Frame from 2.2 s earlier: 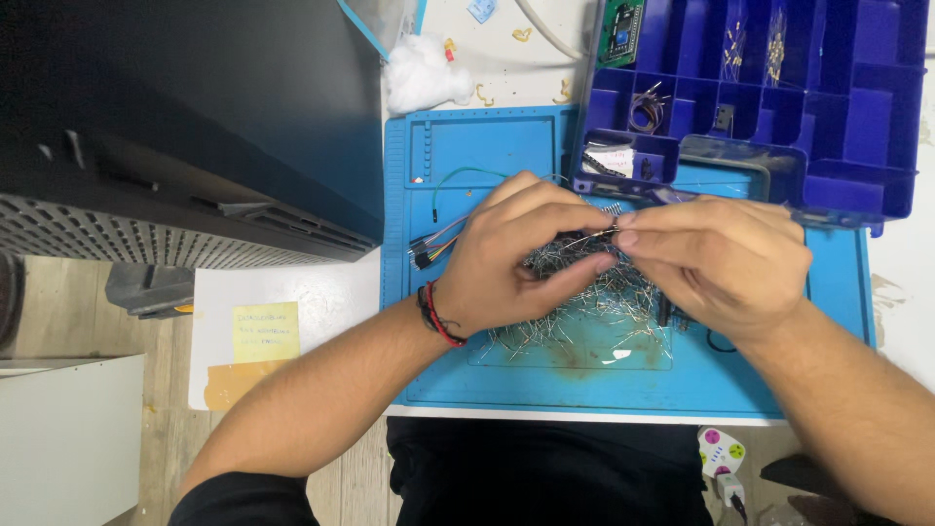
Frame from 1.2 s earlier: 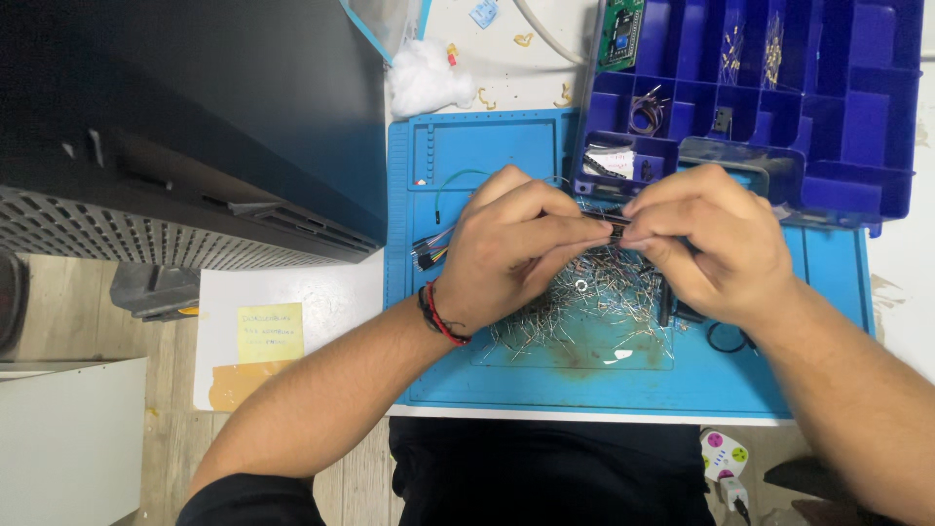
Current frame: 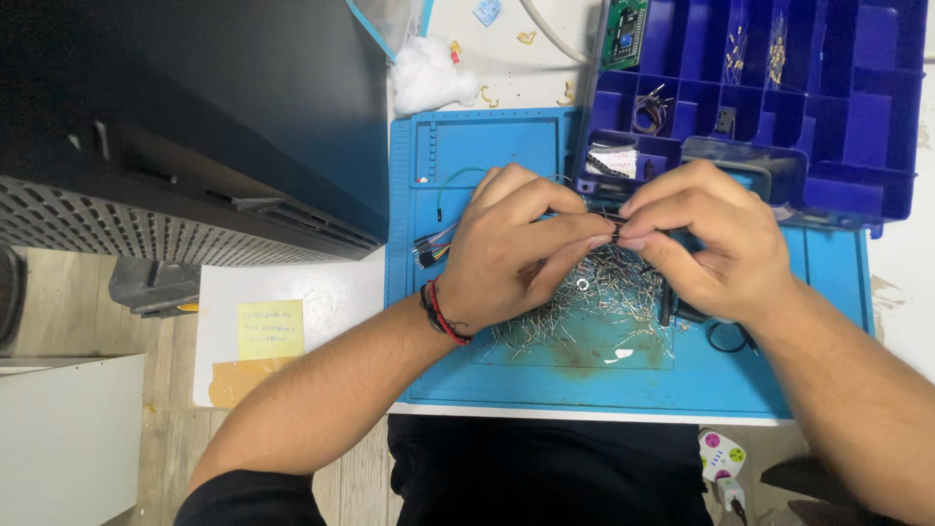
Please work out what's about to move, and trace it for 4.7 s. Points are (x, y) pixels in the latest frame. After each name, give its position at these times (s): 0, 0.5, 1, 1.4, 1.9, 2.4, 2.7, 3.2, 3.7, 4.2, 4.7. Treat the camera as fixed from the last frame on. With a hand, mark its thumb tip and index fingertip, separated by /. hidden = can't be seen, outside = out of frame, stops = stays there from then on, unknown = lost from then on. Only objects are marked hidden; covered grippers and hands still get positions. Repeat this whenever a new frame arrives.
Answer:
small tan resistor with wire leads: (615, 240) (616, 239) (609, 239) (611, 240) (612, 240) (615, 234) (609, 230) (607, 229) (778, 19) hidden hidden
left hand: (596, 234)/(609, 228) (599, 234)/(608, 229) (604, 238)/(607, 233) (604, 242)/(605, 238) (602, 239)/(606, 238) (611, 242)/(609, 233) (609, 243)/(603, 231) (608, 245)/(608, 208) (600, 229)/(608, 208) (571, 215)/(580, 183) (568, 272)/(562, 260)
right hand: (632, 231)/(626, 233) (635, 229)/(630, 234) (615, 240)/(616, 231) (618, 241)/(618, 236) (621, 239)/(622, 236) (598, 263)/(617, 197) (593, 266)/(606, 194) (597, 259)/(612, 191) (743, 80)/outside (770, 100)/(821, 125) (624, 263)/(685, 270)

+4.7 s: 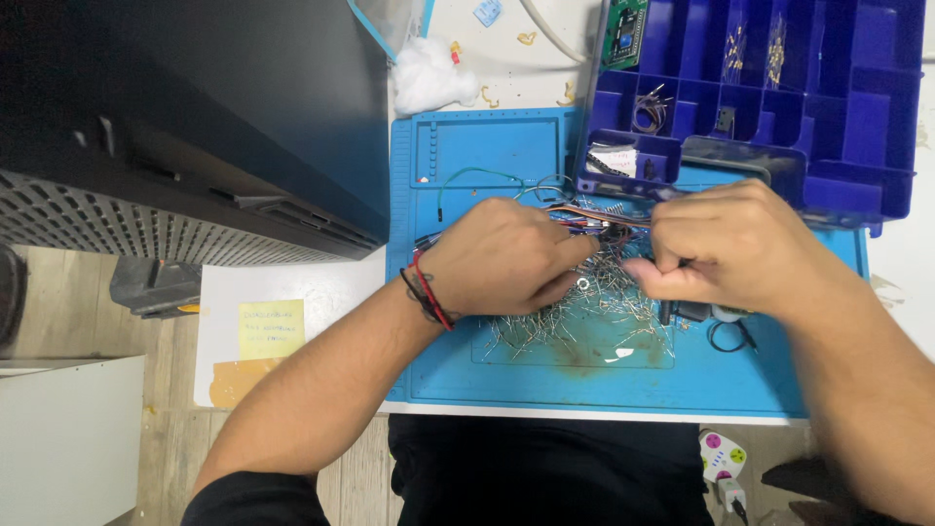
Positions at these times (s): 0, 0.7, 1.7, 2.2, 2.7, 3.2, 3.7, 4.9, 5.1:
small tan resistor with wire leads: hidden hidden (616, 245) (611, 247) (615, 243) (617, 240) (616, 242) (810, 39) (805, 31)
left hand: (569, 271)/(563, 259) (575, 263)/(554, 264) (610, 248)/(607, 243) (604, 244)/(605, 242) (604, 242)/(609, 235) (613, 248)/(614, 231) (602, 237)/(612, 235) (595, 221)/(596, 218) (597, 224)/(598, 218)
right hand: (625, 262)/(687, 268) (614, 254)/(661, 255) (620, 245)/(628, 240) (617, 248)/(626, 245) (621, 240)/(632, 240) (623, 240)/(635, 236) (621, 243)/(629, 240) (831, 60)/(841, 56) (821, 51)/(828, 46)

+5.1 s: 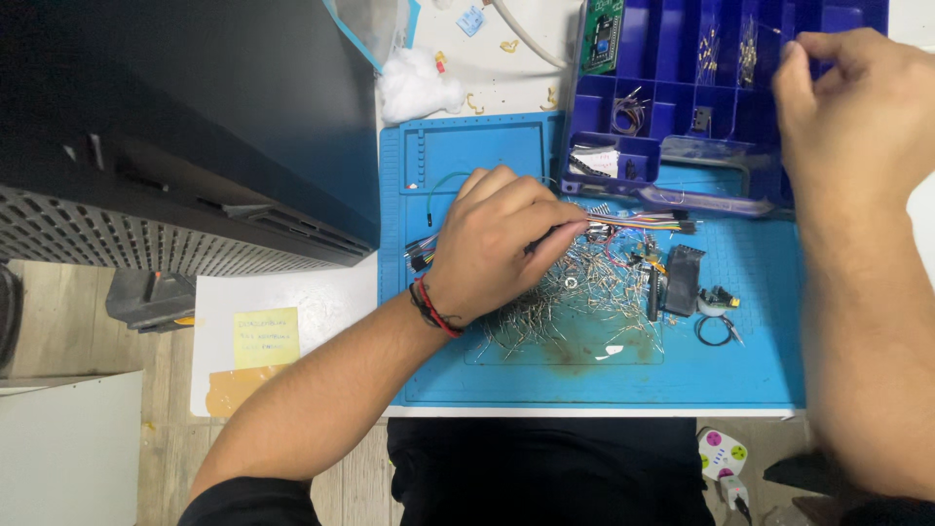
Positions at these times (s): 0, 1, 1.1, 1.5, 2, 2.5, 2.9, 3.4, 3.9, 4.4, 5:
small tan resistor with wire leads: hidden hidden hidden (575, 229) (598, 234) (596, 238) (597, 238) (595, 243) (595, 244) (597, 252) (597, 256)
left hand: (581, 223)/(581, 218) (552, 249)/(532, 266) (561, 253)/(544, 259) (565, 234)/(560, 240) (594, 247)/(587, 238) (593, 245)/(588, 235) (588, 245)/(589, 238) (584, 243)/(583, 238) (583, 242)/(583, 239) (586, 251)/(590, 244) (586, 252)/(586, 248)
right hand: (794, 50)/(800, 46) (683, 146)/(673, 150) (659, 166)/(652, 170) (585, 256)/(597, 219) (604, 234)/(618, 227) (601, 241)/(616, 234) (608, 236)/(614, 232) (602, 240)/(610, 237) (614, 238)/(609, 237) (599, 249)/(613, 242) (601, 251)/(610, 250)

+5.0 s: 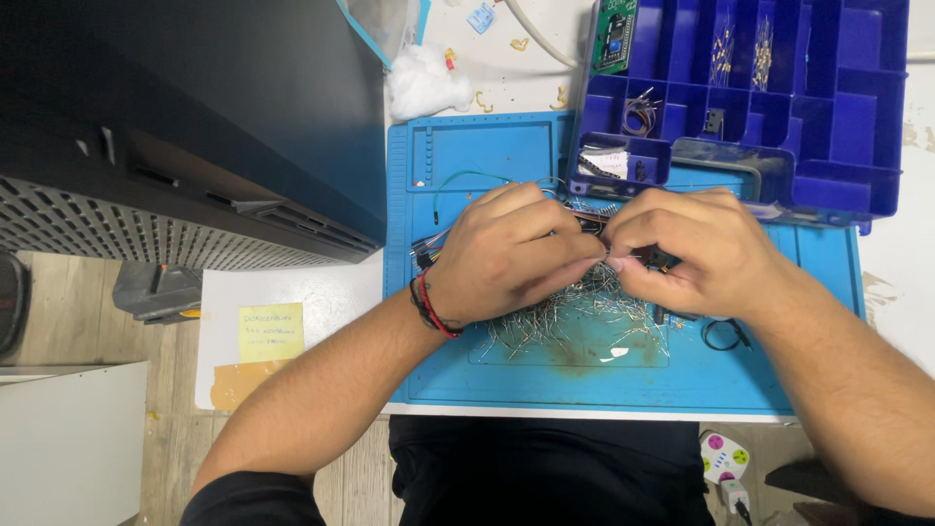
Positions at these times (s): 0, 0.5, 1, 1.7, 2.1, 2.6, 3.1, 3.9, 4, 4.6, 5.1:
small tan resistor with wire leads: (605, 259) (609, 244) (607, 237) (606, 248) (606, 241) (604, 238) (692, 106) hidden hidden hidden hidden
left hand: (594, 254)/(594, 250) (599, 244)/(601, 236) (594, 241)/(593, 231) (593, 251)/(600, 245) (596, 248)/(602, 235) (595, 246)/(599, 240) (570, 204)/(573, 200) (590, 270)/(594, 250) (586, 283)/(594, 248) (585, 266)/(609, 251) (587, 269)/(577, 278)
right hand: (609, 253)/(618, 253) (615, 244)/(628, 242) (616, 236)/(626, 234) (611, 245)/(618, 236) (613, 241)/(619, 233) (612, 231)/(615, 222) (700, 122)/(729, 119) (873, 52)/(866, 47) (811, 87)/(801, 81) (635, 213)/(640, 207) (635, 215)/(636, 209)

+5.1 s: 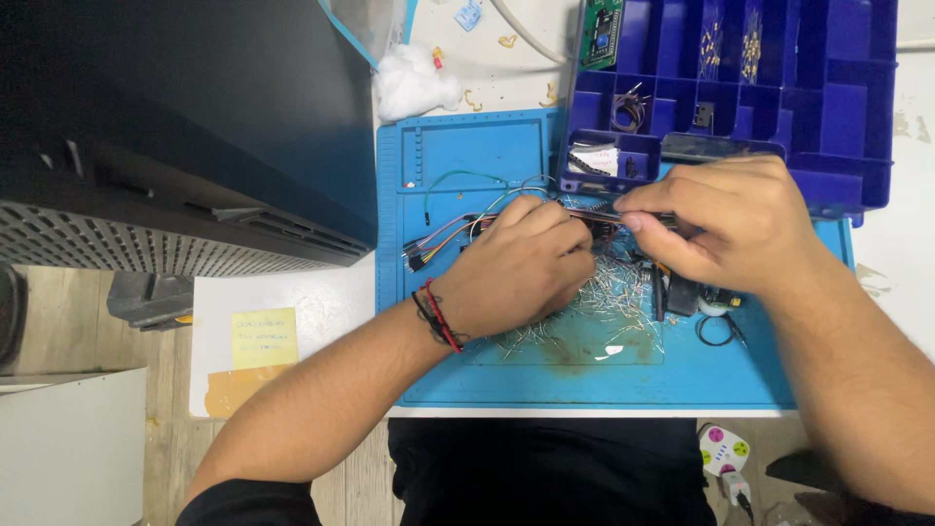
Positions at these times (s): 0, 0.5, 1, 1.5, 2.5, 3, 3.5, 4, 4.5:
small tan resistor with wire leads: hidden (601, 233) (597, 238) (596, 241) (604, 251) (607, 255) (603, 252) stops
left hand: (580, 267)/(570, 277) (586, 232)/(586, 227) (592, 246)/(596, 206) (586, 244)/(590, 235) (594, 254)/(590, 248) (596, 260)/(579, 252) (594, 262)/(599, 247) (578, 256)/(598, 254) (587, 251)/(596, 248)
right hand: (626, 212)/(627, 206) (599, 269)/(617, 225) (603, 241)/(614, 230) (598, 245)/(606, 236) (606, 243)/(619, 242) (608, 247)/(622, 245) (602, 251)/(615, 244) (603, 254)/(617, 243) (599, 252)/(604, 240)

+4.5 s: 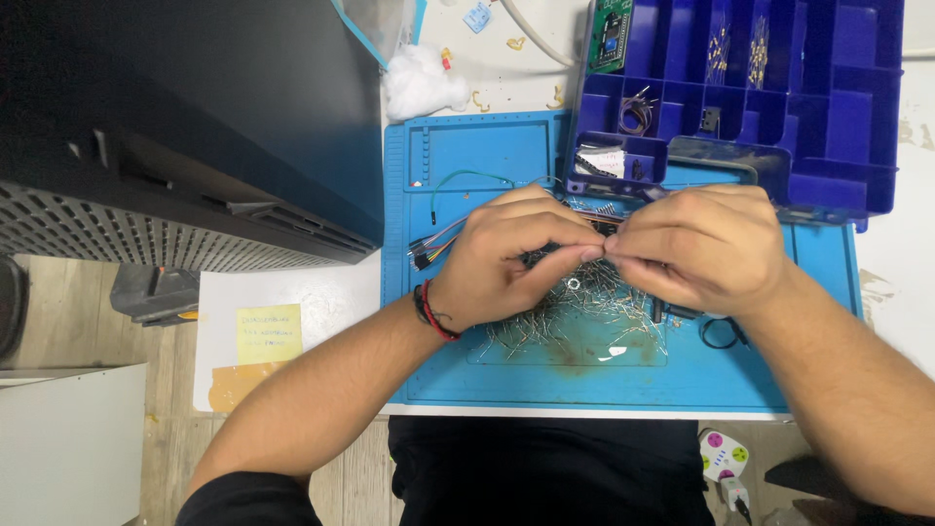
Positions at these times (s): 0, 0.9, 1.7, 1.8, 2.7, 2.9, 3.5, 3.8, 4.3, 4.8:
small tan resistor with wire leads: (605, 251) (604, 249) (606, 238) (605, 237) (582, 241) (593, 249) (570, 235) (590, 243) (782, 43) hidden
left hand: (595, 252)/(604, 249) (604, 268)/(600, 239) (605, 257)/(603, 237) (600, 247)/(603, 236) (585, 242)/(579, 242) (591, 250)/(585, 251) (577, 233)/(571, 238) (589, 243)/(583, 245) (585, 240)/(592, 215) (606, 287)/(610, 261)
right hand: (606, 254)/(611, 242) (616, 246)/(617, 242) (612, 237)/(624, 233) (611, 241)/(621, 232) (599, 255)/(624, 239) (600, 251)/(612, 246) (632, 237)/(653, 234) (605, 250)/(617, 244) (802, 59)/(813, 75) (798, 52)/outside

